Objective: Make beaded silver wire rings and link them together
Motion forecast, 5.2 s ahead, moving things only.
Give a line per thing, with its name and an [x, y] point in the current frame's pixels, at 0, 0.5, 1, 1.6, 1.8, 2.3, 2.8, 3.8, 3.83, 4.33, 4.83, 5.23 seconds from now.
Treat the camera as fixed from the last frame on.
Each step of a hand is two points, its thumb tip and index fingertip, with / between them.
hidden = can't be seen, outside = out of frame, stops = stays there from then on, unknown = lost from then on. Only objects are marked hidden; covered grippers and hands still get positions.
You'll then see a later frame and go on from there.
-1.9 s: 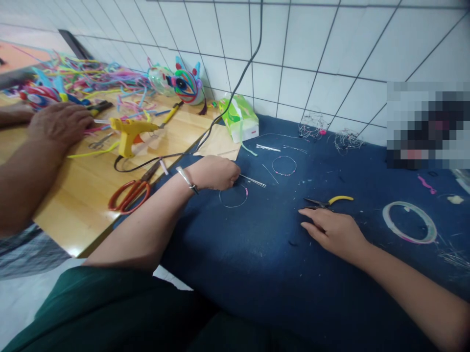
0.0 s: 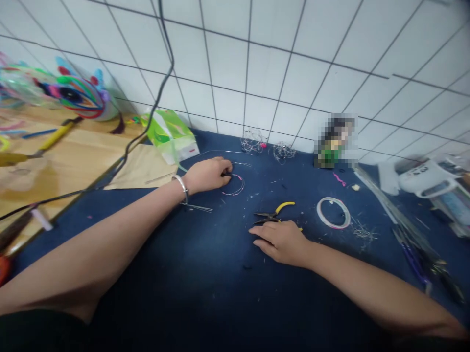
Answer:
silver wire ring with pink beads: [234, 184] [235, 188] [253, 193] [240, 234] [243, 235] [238, 241] [235, 245] [233, 243] [233, 244] [235, 235] [236, 239] [217, 244]
silver wire ring with pink beads: [233, 184] [235, 188] [253, 192] [242, 232] [244, 233] [239, 239] [236, 244] [234, 242] [234, 242] [236, 233] [240, 224] [244, 214]
right hand: [259, 243]/[251, 231] [259, 244]/[252, 232] [264, 232]/[257, 221] [253, 219]/[248, 216] [255, 219]/[251, 217] [249, 226]/[247, 224] [248, 233]/[246, 235] [247, 232]/[248, 236] [247, 232]/[248, 236] [250, 222]/[248, 227] [253, 217]/[252, 220] [260, 212]/[257, 211]

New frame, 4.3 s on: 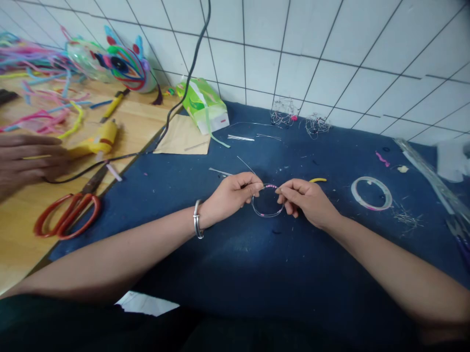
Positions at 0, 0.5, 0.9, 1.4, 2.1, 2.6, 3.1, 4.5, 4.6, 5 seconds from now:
silver wire ring with pink beads: [268, 200] [269, 205] [250, 207] [231, 213] [235, 216] [233, 215] [230, 217] [228, 215] stops
silver wire ring with pink beads: [268, 200] [272, 193] [276, 184] [268, 221] [265, 222] [266, 222] [265, 222] [260, 216] stops
left hand: [263, 186]/[262, 193] [266, 201]/[269, 187] [248, 197]/[256, 192] [240, 196]/[240, 201] [231, 229]/[252, 205] [230, 229]/[246, 206] [220, 222]/[235, 193] [222, 225]/[240, 203] [218, 223]/[240, 198] [231, 231]/[238, 201]
right hand: [284, 190]/[280, 196] [287, 185]/[284, 190] [293, 182]/[289, 182] [275, 206]/[269, 205] [263, 249]/[257, 205] [262, 243]/[260, 207] [269, 252]/[258, 204] [269, 233]/[256, 195] [267, 234]/[258, 193] [258, 240]/[261, 198]

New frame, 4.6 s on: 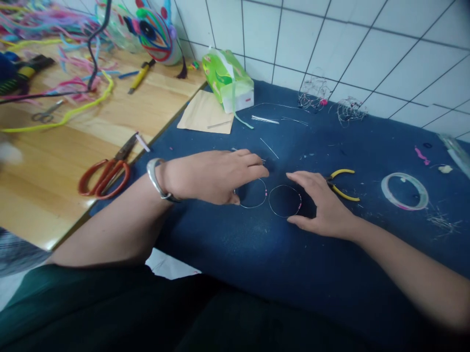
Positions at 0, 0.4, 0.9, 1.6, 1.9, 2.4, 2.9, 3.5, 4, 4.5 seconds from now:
silver wire ring with pink beads: [251, 193] [251, 192] [249, 191] [242, 191] [241, 192] [241, 194] [239, 189] [238, 189] [238, 189] [235, 194]
left hand: [243, 200]/[267, 179] [256, 211]/[263, 182] [246, 207]/[265, 184] [236, 189]/[247, 169] [234, 199]/[257, 179] [239, 201]/[243, 190] [237, 197]/[238, 190] [237, 171]/[233, 167] [232, 173]/[233, 173] [233, 174]/[230, 178]
right hand: [291, 218]/[287, 176] [281, 223]/[285, 182] [281, 220]/[281, 185] [282, 222]/[279, 183] [283, 220]/[279, 185] [283, 220]/[279, 187] [282, 218]/[279, 187] [301, 193]/[294, 183] [297, 196]/[291, 191] [294, 197]/[289, 193]

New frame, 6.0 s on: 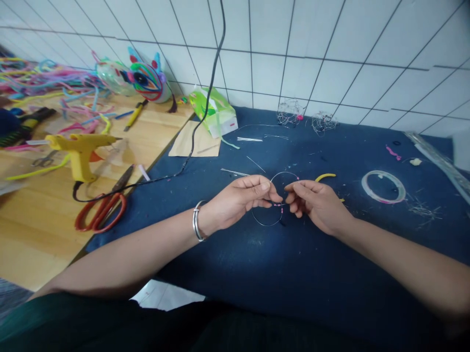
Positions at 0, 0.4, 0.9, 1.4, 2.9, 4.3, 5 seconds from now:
silver wire ring with pink beads: [283, 190] [281, 192] [275, 200] [281, 194] [284, 204] [276, 198] [279, 203]
left hand: [270, 185]/[276, 193] [269, 184]/[270, 190] [271, 186]/[271, 194] [271, 186]/[274, 195] [275, 194]/[278, 197] [268, 183]/[268, 188] [275, 192]/[276, 197]
right hand: [296, 186]/[287, 189] [293, 190]/[285, 192] [290, 193]/[282, 197] [293, 189]/[286, 193] [295, 191]/[290, 195] [294, 192]/[290, 201] [292, 194]/[287, 199]

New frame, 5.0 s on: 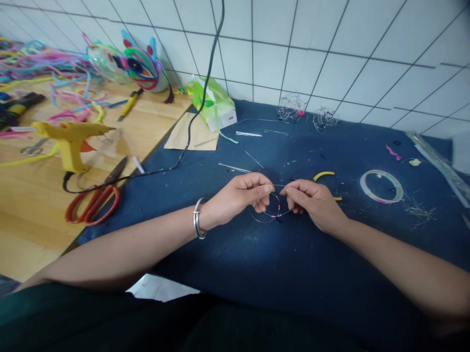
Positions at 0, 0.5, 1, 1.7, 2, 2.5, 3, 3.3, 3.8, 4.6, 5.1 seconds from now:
silver wire ring with pink beads: [276, 200] [271, 206] [270, 199] [277, 183] [277, 180] [282, 183] [280, 180] [275, 183] [274, 189] [271, 192] [278, 185]
left hand: [272, 188]/[273, 193] [272, 196]/[273, 201] [270, 188]/[268, 194] [276, 202]/[273, 190] [273, 195]/[268, 188] [276, 197]/[269, 191] [270, 188]/[265, 185] [273, 197]/[270, 185] [270, 184]/[268, 187] [266, 181]/[264, 184] [271, 188]/[268, 189]
right hand: [290, 191]/[284, 196] [287, 196]/[280, 200] [287, 193]/[281, 197] [290, 186]/[284, 192] [292, 185]/[285, 193] [280, 203]/[279, 202] [287, 194]/[287, 197] [291, 187]/[290, 185] [287, 194]/[282, 188] [289, 194]/[282, 186] [289, 188]/[283, 190]

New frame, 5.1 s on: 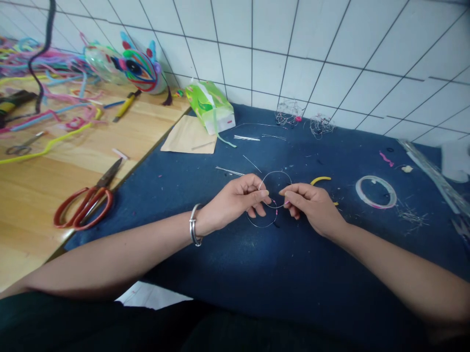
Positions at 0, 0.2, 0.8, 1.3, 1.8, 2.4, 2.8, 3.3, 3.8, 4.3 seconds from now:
silver wire ring with pink beads: [276, 190] [275, 190] [272, 201] [273, 196] [275, 189] [273, 203] [272, 204] [271, 213] [251, 196] [211, 211]
left hand: [269, 193]/[266, 193] [267, 191]/[268, 182] [266, 191]/[262, 203] [266, 188]/[263, 198] [267, 188]/[265, 193] [267, 195]/[272, 190] [264, 195]/[271, 191] [265, 201]/[271, 204] [246, 186]/[248, 189] [210, 198]/[225, 187]
right hand: [287, 193]/[281, 195] [287, 194]/[280, 199] [286, 201]/[282, 211] [288, 194]/[282, 202] [287, 194]/[283, 200] [287, 196]/[280, 197] [287, 198]/[281, 199] [284, 206]/[276, 205] [288, 197]/[279, 191] [278, 206]/[273, 203]

